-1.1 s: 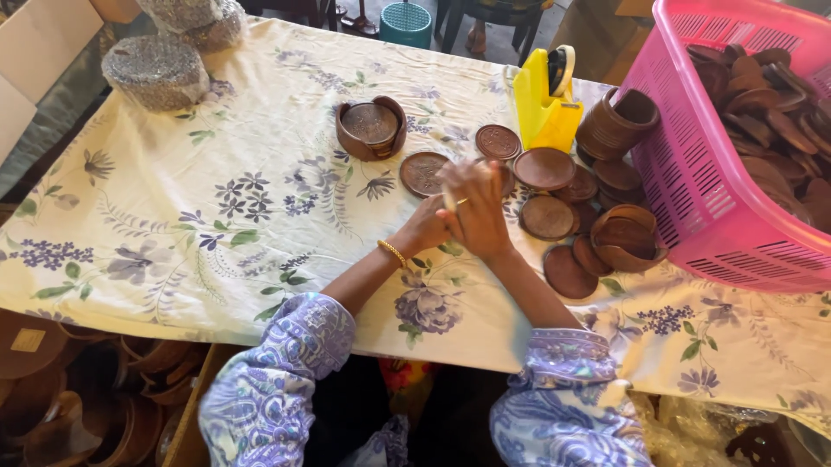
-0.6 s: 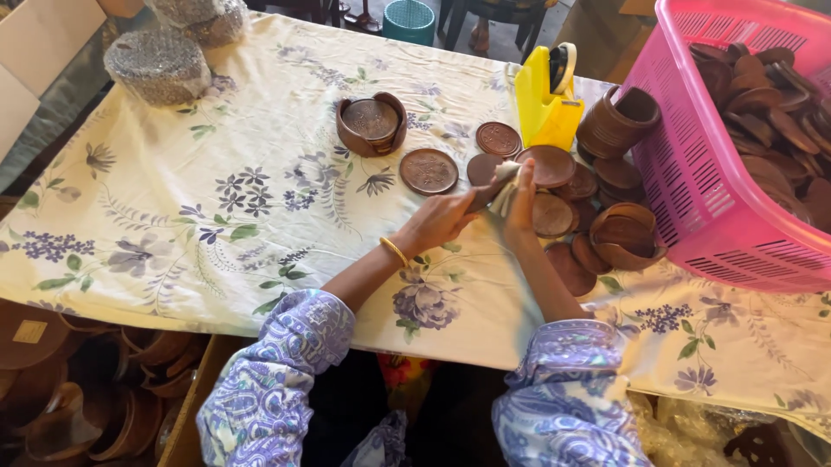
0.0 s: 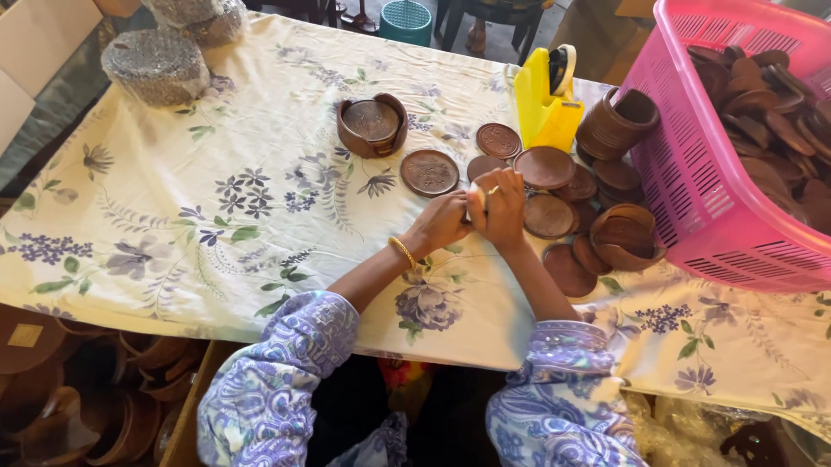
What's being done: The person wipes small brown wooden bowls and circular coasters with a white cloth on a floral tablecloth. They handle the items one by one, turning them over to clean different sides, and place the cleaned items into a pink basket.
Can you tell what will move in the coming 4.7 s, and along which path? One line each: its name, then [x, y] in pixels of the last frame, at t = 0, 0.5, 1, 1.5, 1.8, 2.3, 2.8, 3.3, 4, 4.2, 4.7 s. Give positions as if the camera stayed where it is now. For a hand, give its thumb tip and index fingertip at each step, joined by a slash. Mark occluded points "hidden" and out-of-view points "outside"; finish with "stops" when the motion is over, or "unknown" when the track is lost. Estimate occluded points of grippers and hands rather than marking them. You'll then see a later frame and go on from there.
round brown wooden coaster: [473, 210] [471, 206] [474, 192] [463, 203] [463, 170] [446, 162] [451, 179] [451, 172] [456, 171] [455, 180] [452, 184]
small white cloth: [479, 198] [483, 193] [498, 171] [470, 187] [455, 178] [442, 180] [444, 188] [445, 186] [445, 178] [474, 166] [444, 179]
left hand: [472, 225]/[472, 216] [482, 226]/[470, 214] [482, 212]/[478, 209] [452, 167]/[467, 191] [431, 156]/[467, 158] [409, 152]/[439, 154] [431, 159]/[453, 166] [433, 158]/[456, 155] [431, 163]/[457, 160] [471, 207]/[470, 175] [451, 206]/[457, 188]
right hand: [465, 192]/[475, 187] [495, 171]/[495, 183] [498, 167]/[495, 168] [463, 184]/[483, 142] [456, 187]/[458, 169] [452, 188]/[445, 170] [440, 199]/[447, 157] [438, 207]/[453, 154] [452, 192]/[455, 153] [469, 180]/[478, 143] [451, 191]/[437, 161]

